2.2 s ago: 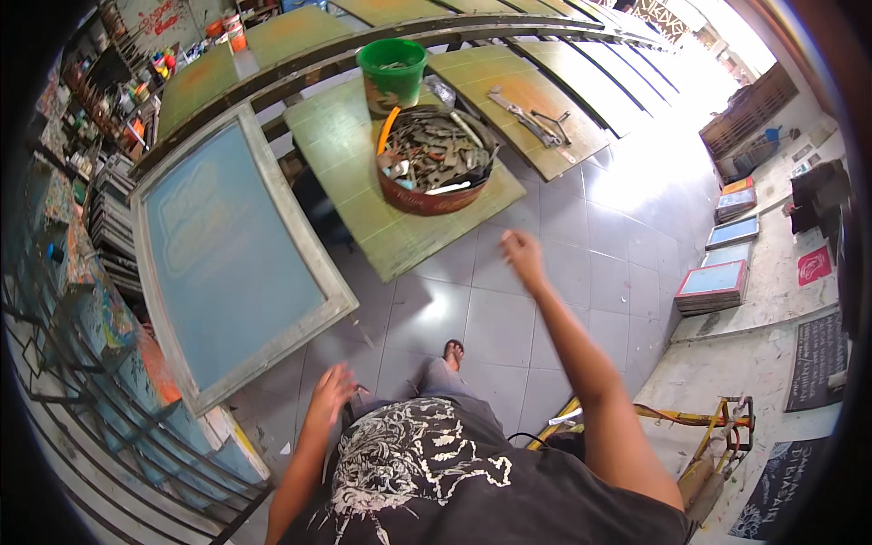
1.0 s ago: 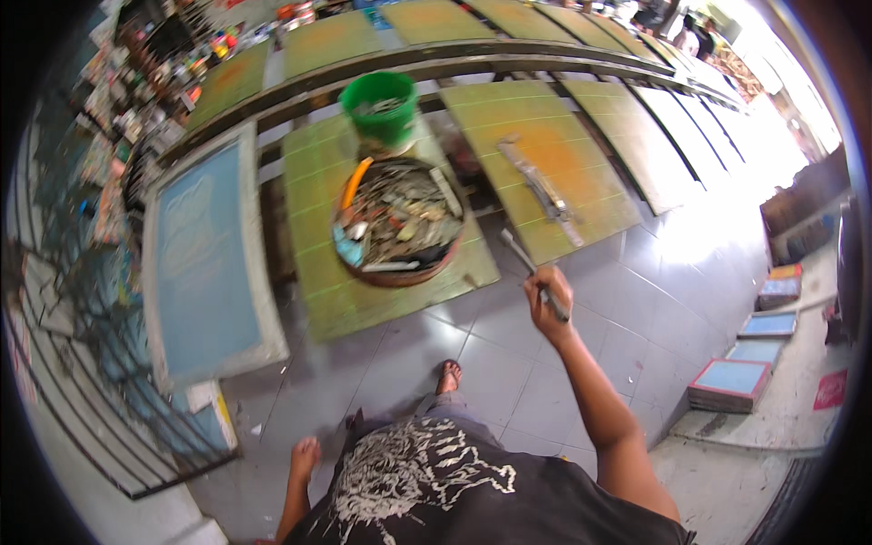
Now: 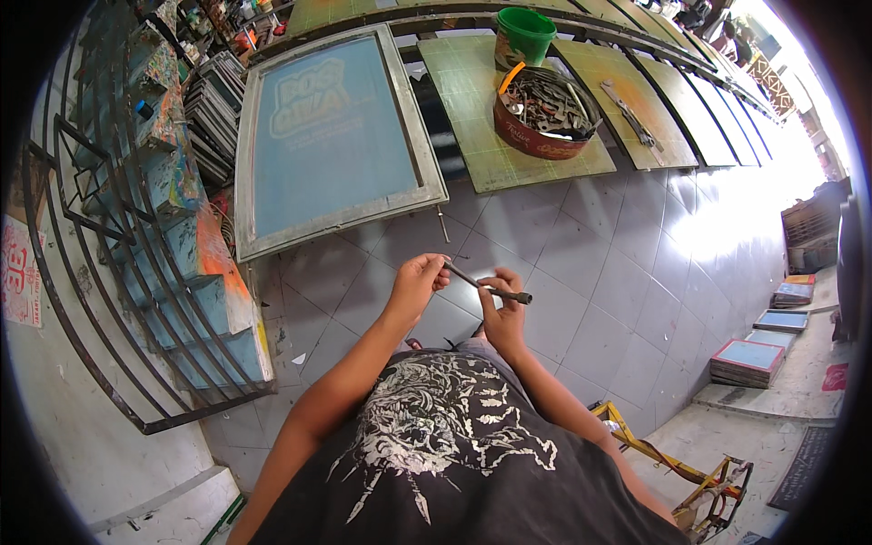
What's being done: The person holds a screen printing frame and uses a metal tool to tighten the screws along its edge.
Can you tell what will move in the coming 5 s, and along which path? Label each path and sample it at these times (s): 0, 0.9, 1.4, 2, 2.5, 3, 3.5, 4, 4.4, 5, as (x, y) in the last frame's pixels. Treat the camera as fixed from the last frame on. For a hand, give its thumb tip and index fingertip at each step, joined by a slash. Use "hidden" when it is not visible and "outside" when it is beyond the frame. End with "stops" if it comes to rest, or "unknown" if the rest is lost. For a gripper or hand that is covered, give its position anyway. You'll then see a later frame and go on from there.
Y-shaped metal socket wrench: (484, 286) (458, 278) (461, 281) (458, 280) (455, 280) (461, 278) (460, 280) (459, 280) (462, 275) (466, 275)
left hand: (442, 260)/(449, 258) (445, 246)/(454, 245) (450, 247)/(458, 251) (456, 247)/(456, 252) (454, 248)/(453, 255) (462, 246)/(456, 255) stops
right hand: (484, 288)/(486, 279) (456, 293)/(455, 281) (469, 277)/(457, 277) (456, 276)/(450, 284) (473, 291)/(467, 292) (465, 309)/(485, 285) (453, 294)/(443, 296) (474, 289)/(459, 293) (470, 280)/(460, 292) (467, 300)/(472, 283)

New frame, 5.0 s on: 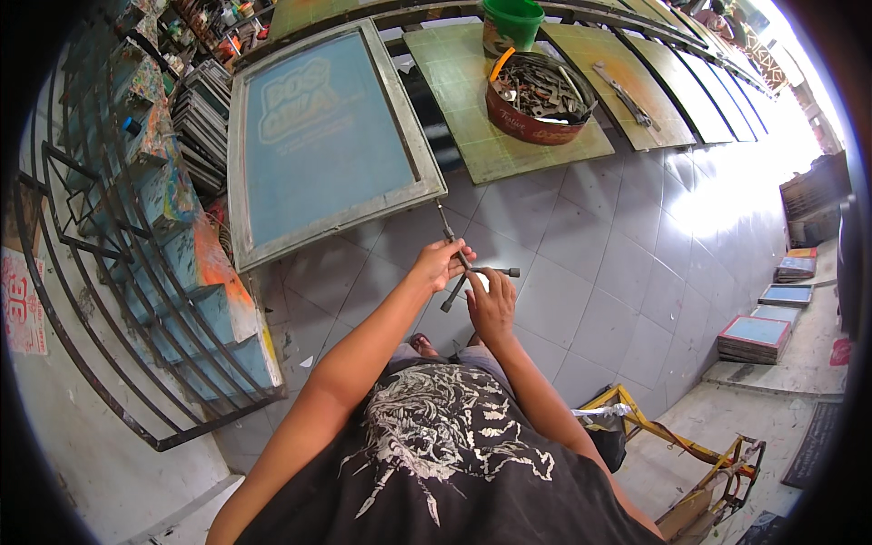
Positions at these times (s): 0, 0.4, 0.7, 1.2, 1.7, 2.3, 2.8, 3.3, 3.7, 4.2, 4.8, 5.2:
right hand: (470, 294)/(474, 277) (472, 281)/(460, 292) (468, 286)/(484, 276) (474, 275)/(461, 292) (477, 291)/(485, 262) (463, 283)/(464, 284) (497, 280)/(456, 269) (484, 289)/(505, 259) (428, 308)/(421, 303) (457, 312)/(478, 268) (441, 329)/(436, 304) (467, 303)/(480, 268)

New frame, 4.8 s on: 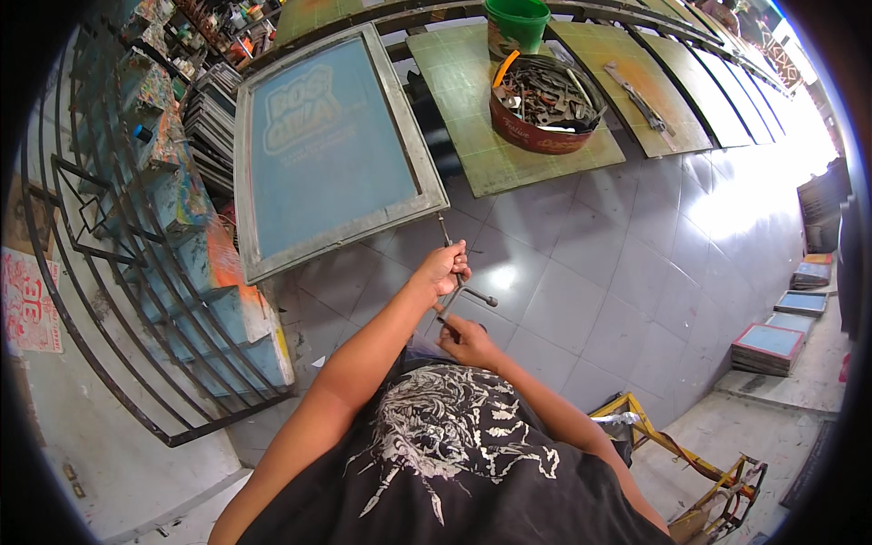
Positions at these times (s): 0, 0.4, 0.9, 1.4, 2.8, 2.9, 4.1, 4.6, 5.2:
Y-shaped metal socket wrench: (461, 286) (467, 283) (470, 284) (471, 279) (468, 285) (469, 284) (480, 280) (470, 284) (479, 277)
left hand: (462, 241)/(458, 252) (471, 239)/(467, 250) (468, 233)/(465, 243) (469, 228)/(466, 238) (470, 248)/(473, 264) (469, 245)/(472, 260) (477, 237)/(476, 251) stops
right hand: (442, 342)/(437, 318) (470, 315)/(485, 280) (485, 307)/(501, 269) (467, 325)/(470, 285) (482, 300)/(481, 289) (481, 301)/(478, 292) (497, 296)/(510, 265) (461, 305)/(454, 306) (503, 289)/(475, 279)

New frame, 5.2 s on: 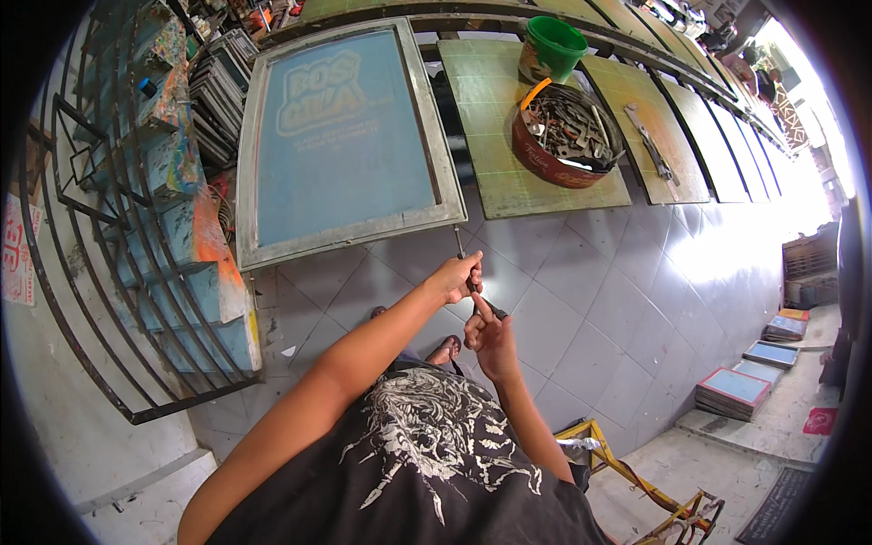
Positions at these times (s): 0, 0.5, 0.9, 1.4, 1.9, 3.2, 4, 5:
right hand: (502, 313)/(473, 298) (465, 313)/(463, 311) (492, 319)/(497, 292) (457, 340)/(461, 302) (437, 334)/(439, 307) (474, 336)/(484, 309) (499, 317)/(513, 285) (463, 334)/(479, 297)

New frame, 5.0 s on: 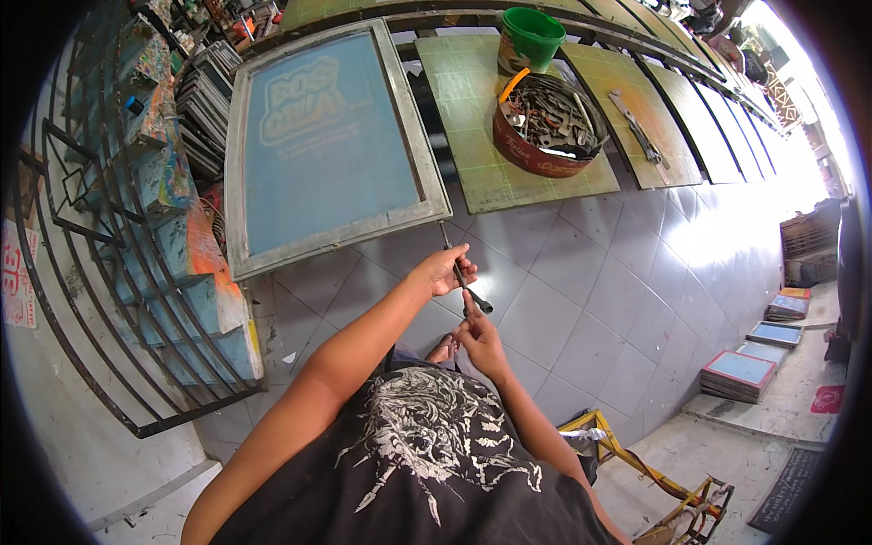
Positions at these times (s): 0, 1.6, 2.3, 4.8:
Y-shaped metal socket wrench: (466, 287) (463, 288) (460, 287) (283, 346)
right hand: (454, 331)/(468, 294) (475, 292)/(473, 277) (482, 317)/(482, 312) (279, 336)/(282, 340)

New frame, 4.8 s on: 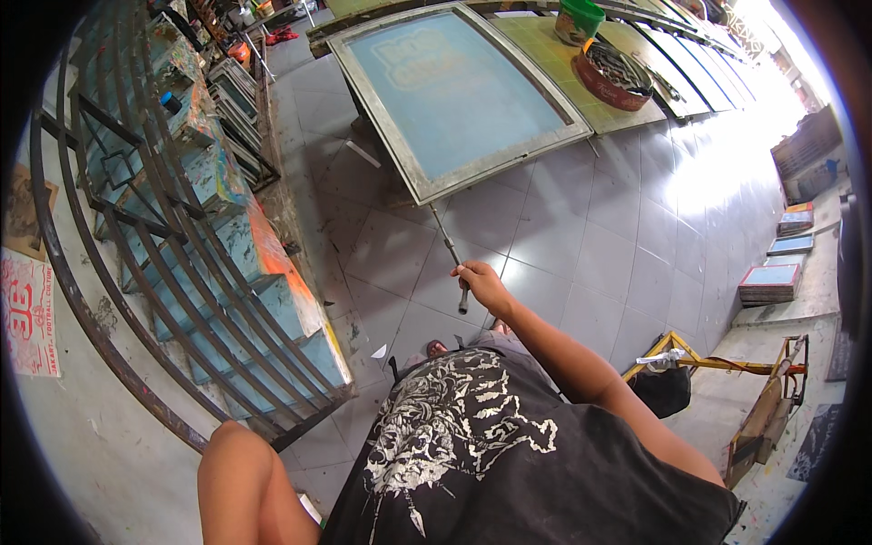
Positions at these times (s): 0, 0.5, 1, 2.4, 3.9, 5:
right hand: (459, 267)/(457, 275) (460, 258)/(452, 263) (454, 260)/(450, 270) (480, 285)/(483, 279) (455, 316)/(448, 291) (483, 297)/(491, 258)

